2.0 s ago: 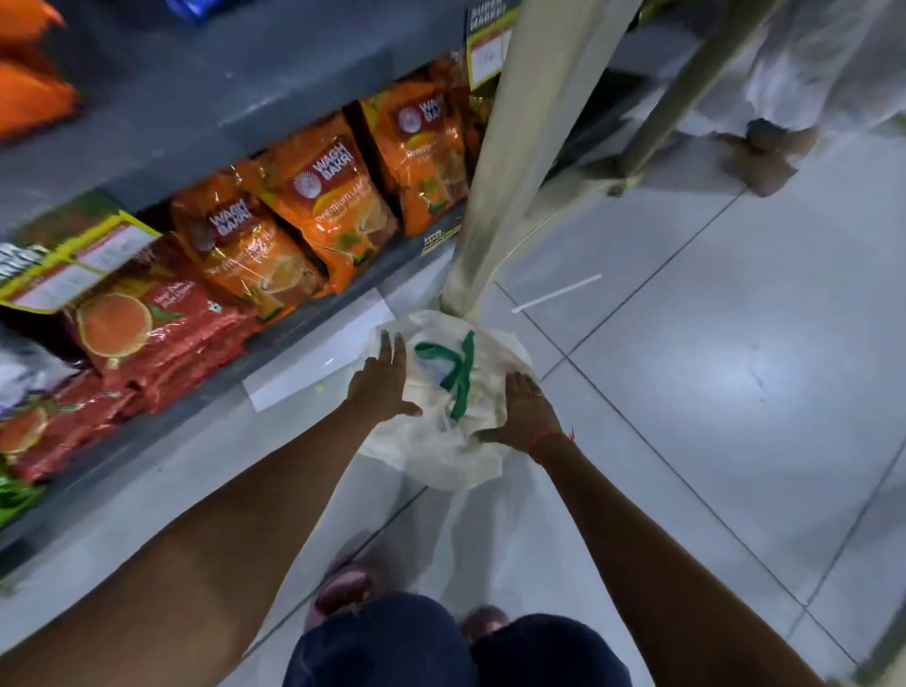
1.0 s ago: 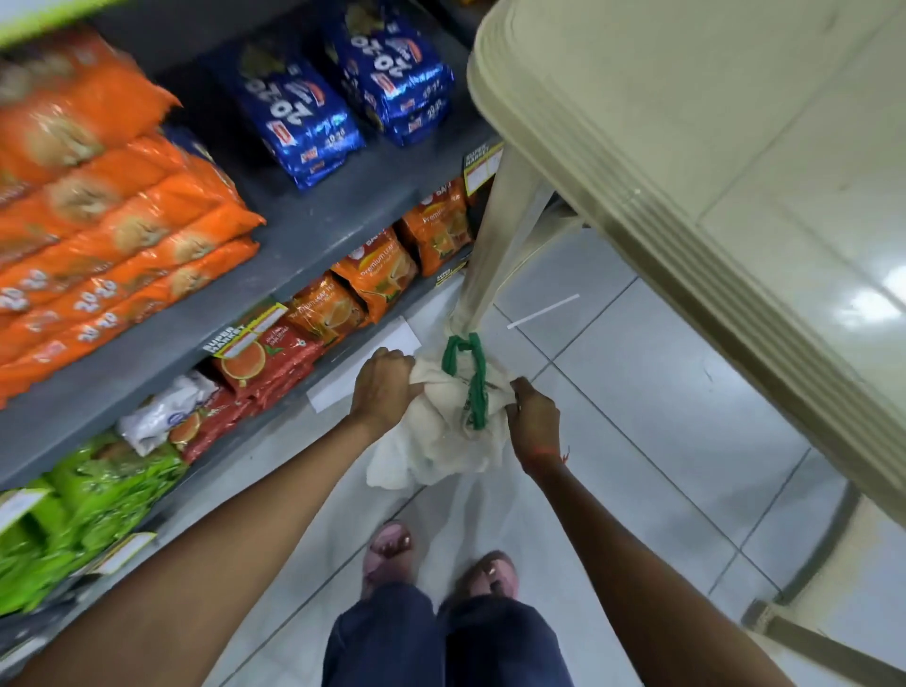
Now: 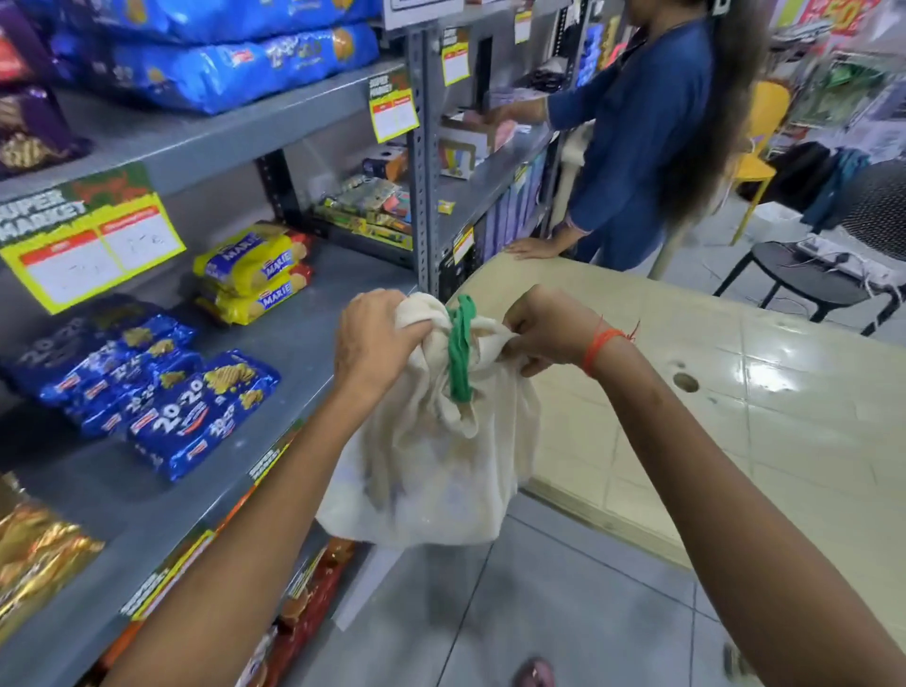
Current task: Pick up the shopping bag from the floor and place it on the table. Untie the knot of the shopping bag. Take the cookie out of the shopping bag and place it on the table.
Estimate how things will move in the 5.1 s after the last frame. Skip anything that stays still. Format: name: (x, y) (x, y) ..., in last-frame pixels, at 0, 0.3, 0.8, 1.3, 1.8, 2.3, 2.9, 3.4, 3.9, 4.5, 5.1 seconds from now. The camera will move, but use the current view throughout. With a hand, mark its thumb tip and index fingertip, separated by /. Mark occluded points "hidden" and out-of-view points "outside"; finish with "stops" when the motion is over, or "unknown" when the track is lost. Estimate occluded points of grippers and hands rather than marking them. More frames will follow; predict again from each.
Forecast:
white cloth bag with green handles: (436, 432) (497, 335) (511, 334) (506, 344) (506, 338) (520, 351) (519, 348) (510, 344) (518, 342) (520, 348) (514, 357)
left hand: (437, 310)/(413, 313) (486, 229)/(471, 243) (496, 281)/(486, 282) (534, 310)/(516, 305) (535, 329)/(537, 332) (488, 322)/(479, 321) (464, 312)/(452, 313) (449, 297)/(445, 308) (521, 336)/(516, 324) (482, 354)/(497, 311) (454, 338)/(468, 293)
right hand: (506, 350)/(521, 349) (551, 275)/(560, 280) (574, 296)/(576, 301) (543, 315)/(549, 311) (561, 311)/(564, 301) (588, 334)/(595, 337) (615, 323)/(616, 323) (553, 347)/(555, 343) (541, 349)/(551, 355) (553, 349)/(573, 316) (556, 328)/(575, 307)

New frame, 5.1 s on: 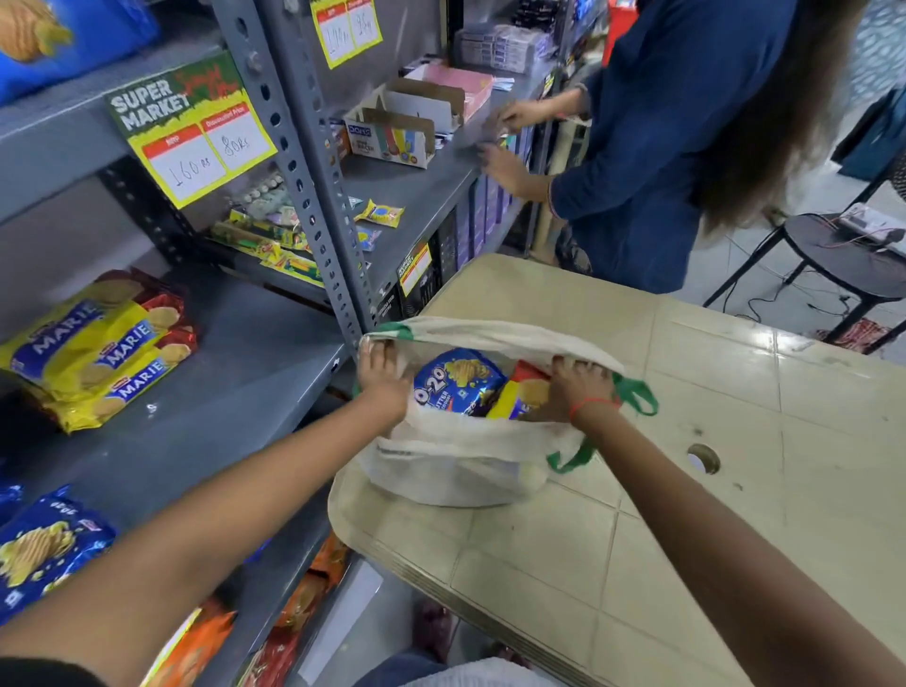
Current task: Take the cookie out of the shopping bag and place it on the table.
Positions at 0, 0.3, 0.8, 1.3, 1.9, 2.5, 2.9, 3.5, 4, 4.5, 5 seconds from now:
yellow Marie biscuit pack: (518, 394) (518, 394) (518, 394) (506, 417) (508, 423) (582, 469) (581, 445) (696, 482) (689, 478) stops
blue 20-20 cookie pack: hidden hidden hidden hidden hidden hidden (560, 462) (560, 462) (542, 434) (579, 437) (691, 649)
left hand: (391, 427)/(412, 355) (448, 411)/(452, 372) (424, 455)/(452, 366) (447, 418)/(444, 353) (510, 400)/(495, 395) (557, 440)/(522, 429) (554, 402)/(544, 421) (674, 470)/(671, 469) (504, 444)/(477, 418) (548, 431)/(540, 453) (641, 675)/(637, 660)
right hand: (531, 404)/(558, 366) (501, 448)/(522, 391) (522, 440)/(534, 372) (524, 486)/(558, 384) (526, 422)/(529, 430) (571, 470)/(570, 460) (573, 416)/(576, 447) (696, 480)/(705, 480) (531, 462)/(523, 459) (557, 430)/(561, 452) (662, 633)/(678, 645)

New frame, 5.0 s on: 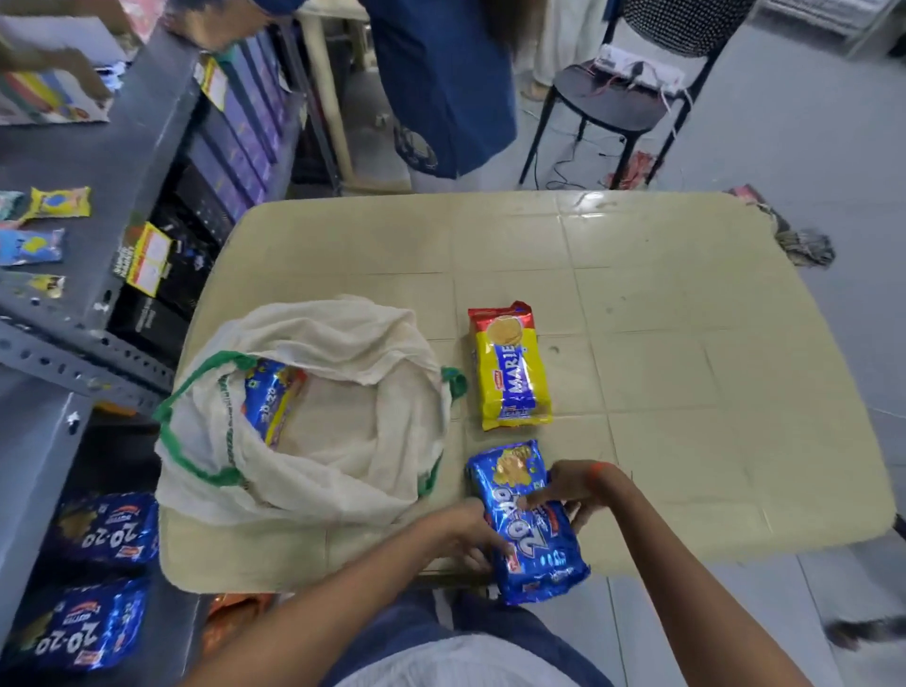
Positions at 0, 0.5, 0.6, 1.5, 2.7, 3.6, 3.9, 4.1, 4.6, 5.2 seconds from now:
blue 20-20 cookie pack: (527, 521) (522, 493) stops
blue 20-20 cookie pack: (270, 398) (270, 398) (268, 394) (284, 422) (620, 466) stops
yellow Marie biscuit pack: hidden hidden hidden hidden (252, 418) (225, 440) (243, 410) (277, 413) (562, 412) (706, 467)
left hand: (508, 555)/(501, 545) (392, 417)/(388, 422) (326, 398)/(324, 391) (267, 396)/(264, 417) (520, 427)/(525, 419) (229, 432)/(203, 457) (208, 382)/(224, 415) (251, 386)/(257, 406) (554, 400)/(543, 410) (712, 479)/(711, 476)
right hand: (517, 510)/(535, 510) (446, 428)/(466, 417) (370, 424)/(390, 431) (294, 409)/(294, 414) (539, 408)/(561, 394) (236, 416)/(252, 425) (250, 394)/(252, 412) (285, 393)/(293, 424) (551, 379)/(579, 400) (698, 453)/(721, 453)

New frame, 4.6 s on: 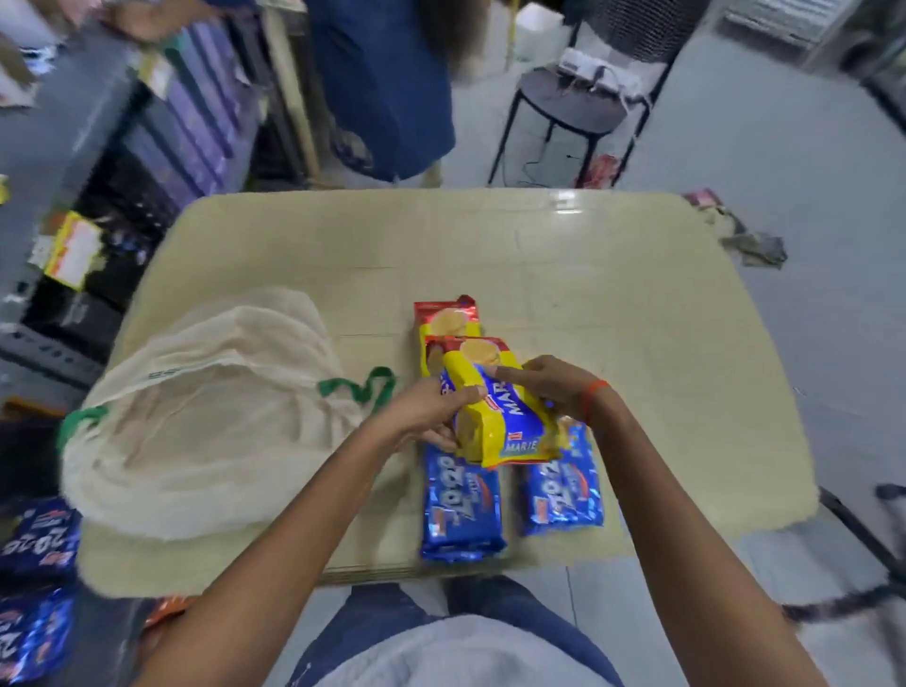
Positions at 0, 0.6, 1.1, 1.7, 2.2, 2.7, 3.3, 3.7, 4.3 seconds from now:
blue 20-20 cookie pack: (561, 482) (561, 482) (572, 460) (471, 485) (471, 478) (471, 478) (471, 478) (468, 484) (364, 562)
yellow Marie biscuit pack: (495, 404) (643, 458) (648, 458) (648, 458) (636, 456) (496, 349) (450, 338) stops
left hand: (483, 391)/(476, 402) (641, 468)/(642, 466) (565, 463)/(546, 457) (451, 458)/(430, 430) (639, 479)/(638, 463) (487, 359)/(477, 344) (412, 363)/(400, 370) (444, 441)/(439, 439) (344, 522)/(354, 520)
right hand: (481, 370)/(511, 392) (634, 444)/(658, 444) (570, 449)/(605, 427) (495, 457)/(521, 425) (631, 433)/(669, 445) (504, 338)/(525, 335) (483, 345)/(495, 355) (480, 451)/(474, 453) (380, 517)/(381, 529)

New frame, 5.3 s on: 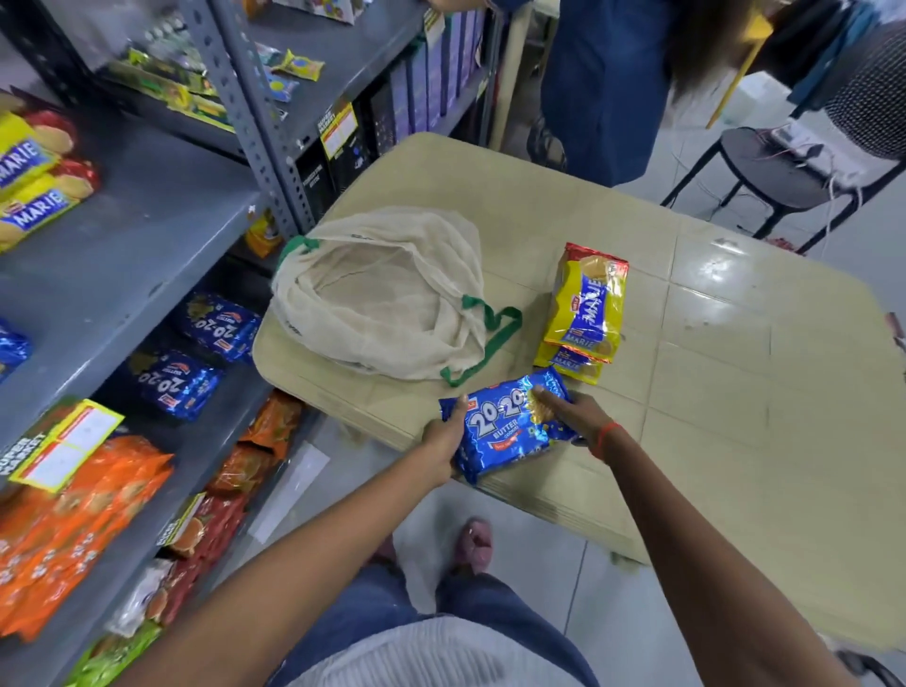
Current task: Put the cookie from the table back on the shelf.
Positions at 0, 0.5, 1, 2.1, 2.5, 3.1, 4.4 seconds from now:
yellow Marie biscuit pack: (569, 361) (569, 361) (569, 361) (569, 361) (569, 361) (563, 358) (120, 228)
blue 20-20 cookie pack: (517, 456) (290, 382) outside outside stops
blue 20-20 cookie pack: (505, 421) (247, 344) outside outside stops
yellow Marie biscuit pack: (587, 303) (587, 303) (587, 303) (587, 303) (588, 305) (569, 308) (78, 182)
left hand: (465, 392)/(471, 425) (163, 328)/(204, 362) outside (289, 253)/(293, 284) (567, 343)/(567, 364) (555, 327)/(553, 339) (2, 178)/(45, 226)
right hand: (529, 386)/(536, 405) (273, 290)/(301, 318) outside (265, 184)/(290, 217) (563, 243)/(580, 255) (589, 256)/(592, 283) (103, 116)/(142, 162)

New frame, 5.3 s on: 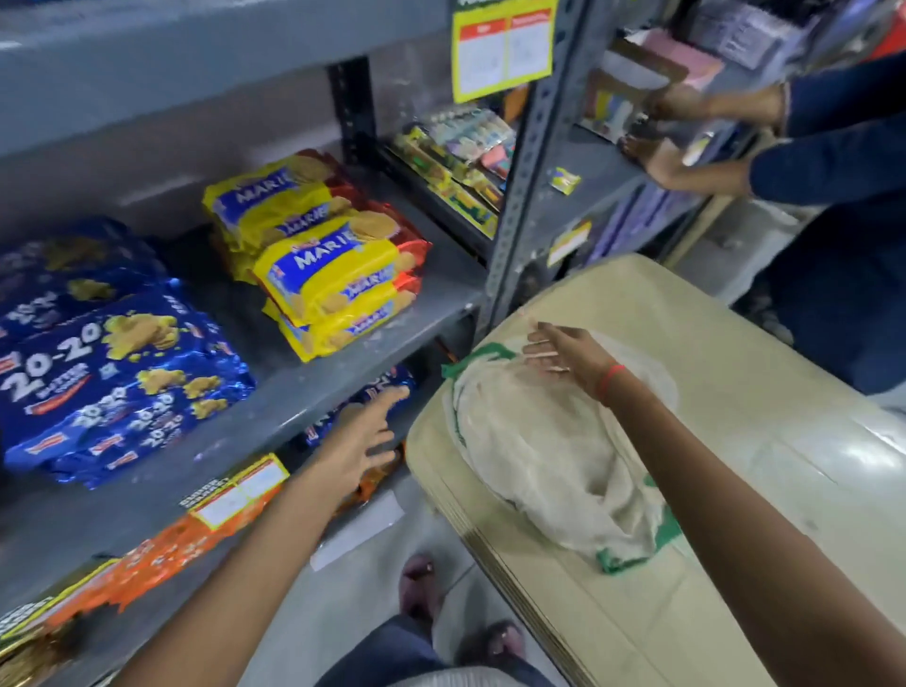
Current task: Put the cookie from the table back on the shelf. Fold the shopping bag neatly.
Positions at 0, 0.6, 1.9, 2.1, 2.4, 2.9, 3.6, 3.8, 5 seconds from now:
white cloth bag with green handles: (555, 446) (557, 429) (579, 472) (585, 474) (660, 500) (787, 474) (852, 434) (832, 434) (648, 541)
left hand: (405, 390)/(398, 396) (546, 401)/(528, 381) (562, 479)/(574, 443) (576, 438)/(575, 434) (562, 303)/(551, 305) (657, 178)/(686, 189) (692, 151)/(718, 177) (717, 165)/(745, 167) (524, 417)/(493, 447)
right hand: (531, 323)/(525, 344) (583, 475)/(587, 497) (671, 535)/(671, 534) (690, 549)/(692, 548) outside outside outside outside outside

